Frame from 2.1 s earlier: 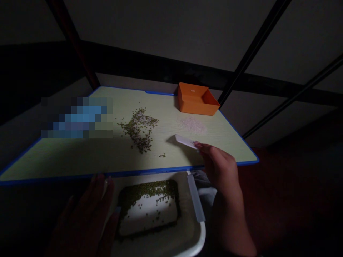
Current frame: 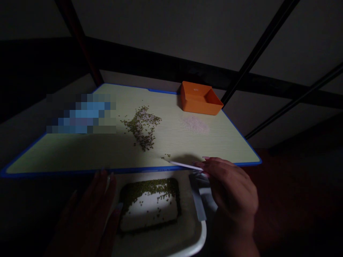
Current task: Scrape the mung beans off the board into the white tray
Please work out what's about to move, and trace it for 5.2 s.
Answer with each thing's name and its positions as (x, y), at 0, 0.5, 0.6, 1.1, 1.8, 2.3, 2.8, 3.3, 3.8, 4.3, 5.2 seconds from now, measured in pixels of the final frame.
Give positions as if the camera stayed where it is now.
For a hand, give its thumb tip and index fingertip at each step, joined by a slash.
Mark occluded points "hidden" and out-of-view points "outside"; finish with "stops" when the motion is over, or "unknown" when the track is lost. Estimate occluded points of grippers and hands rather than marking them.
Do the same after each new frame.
white plastic scraper: (188, 166) (185, 168) (185, 168) (184, 169) (176, 174) (184, 160) (184, 160) (175, 168) (187, 154) (183, 152) (185, 149)
right hand: (211, 174)/(199, 171) (208, 175)/(196, 173) (208, 175)/(197, 172) (207, 175)/(196, 174) (207, 201)/(189, 185) (206, 184)/(195, 170) (206, 185)/(195, 173) (200, 199)/(187, 185) (201, 176)/(194, 165) (195, 172)/(189, 164) (205, 159)/(195, 157)

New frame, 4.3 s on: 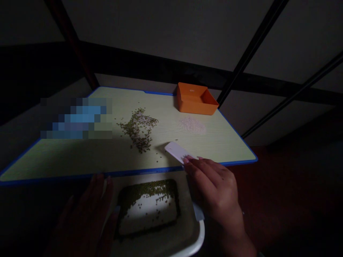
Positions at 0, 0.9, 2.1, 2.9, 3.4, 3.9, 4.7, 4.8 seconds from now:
white plastic scraper: (179, 153) (181, 151) (176, 173) (179, 150) (182, 149) (186, 152) (175, 151) (173, 153)
left hand: (111, 221)/(113, 190) (111, 222)/(113, 191) (110, 222)/(113, 191) (110, 223)/(112, 191) (114, 220)/(116, 189) (120, 220)/(120, 186) (112, 221)/(113, 189) (111, 222)/(113, 190)
right hand: (191, 173)/(185, 165) (201, 159)/(191, 158) (205, 176)/(192, 176) (191, 136)/(186, 137) (197, 135)/(193, 137) (201, 140)/(198, 140) (187, 137)/(184, 139) (183, 137)/(180, 139)

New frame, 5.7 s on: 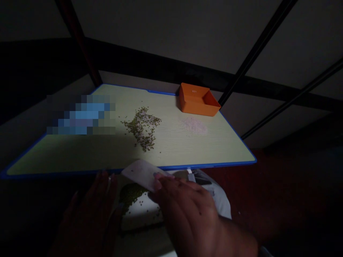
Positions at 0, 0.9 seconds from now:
white plastic scraper: (145, 175) (166, 168)
right hand: (163, 213)/(148, 194) (181, 199)/(170, 183)

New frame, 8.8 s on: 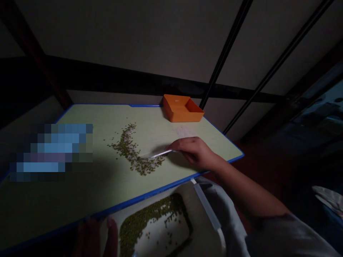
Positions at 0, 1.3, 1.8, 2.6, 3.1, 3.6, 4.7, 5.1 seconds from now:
white plastic scraper: (160, 153) (179, 140) (185, 144) (197, 156) (189, 171) (191, 159) (190, 162) (187, 160)
pile of green mung beans: (133, 153) (153, 154) (153, 154) (148, 156) (145, 158) (142, 159) stops
right hand: (179, 150)/(166, 154) (188, 139)/(184, 145) (198, 146)/(191, 151) (203, 142)/(198, 141) (195, 152)/(188, 152) (199, 142)/(195, 141) (197, 144)/(193, 145) (195, 144)/(191, 143)

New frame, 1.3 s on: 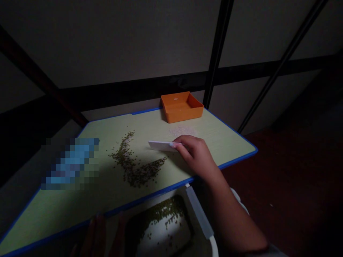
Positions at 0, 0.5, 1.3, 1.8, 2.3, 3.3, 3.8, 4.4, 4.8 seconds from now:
white plastic scraper: (163, 146) (168, 150) (187, 161) (173, 179) (180, 164) (178, 168) (176, 166) (171, 168) (171, 169)
pile of green mung beans: (133, 165) (133, 165) (132, 167) (126, 170) stops
right hand: (172, 144)/(171, 150) (180, 152)/(177, 157) (193, 145)/(187, 144) (179, 158)/(172, 159) (186, 146)/(183, 145) (184, 149)/(180, 149) (182, 148)/(179, 147) (178, 150)/(173, 149) (177, 152)/(171, 151)

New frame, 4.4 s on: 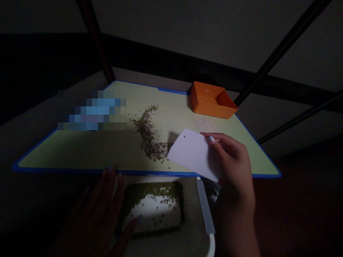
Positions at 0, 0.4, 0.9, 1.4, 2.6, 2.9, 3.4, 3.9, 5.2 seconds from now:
white plastic scraper: (193, 153) (192, 155) (190, 160) (191, 158) (182, 154) (181, 155) (181, 156) (178, 157) (211, 143)
pile of green mung beans: (150, 137) (149, 137) (150, 137) (148, 137) (146, 134) (141, 131) (144, 129) (145, 131) (156, 136)
right hand: (208, 139)/(203, 136) (206, 140)/(200, 138) (203, 144)/(197, 143) (205, 142)/(200, 141) (195, 137)/(188, 135) (194, 139)/(188, 137) (191, 139)/(184, 139) (189, 140)/(182, 140) (221, 135)/(219, 129)

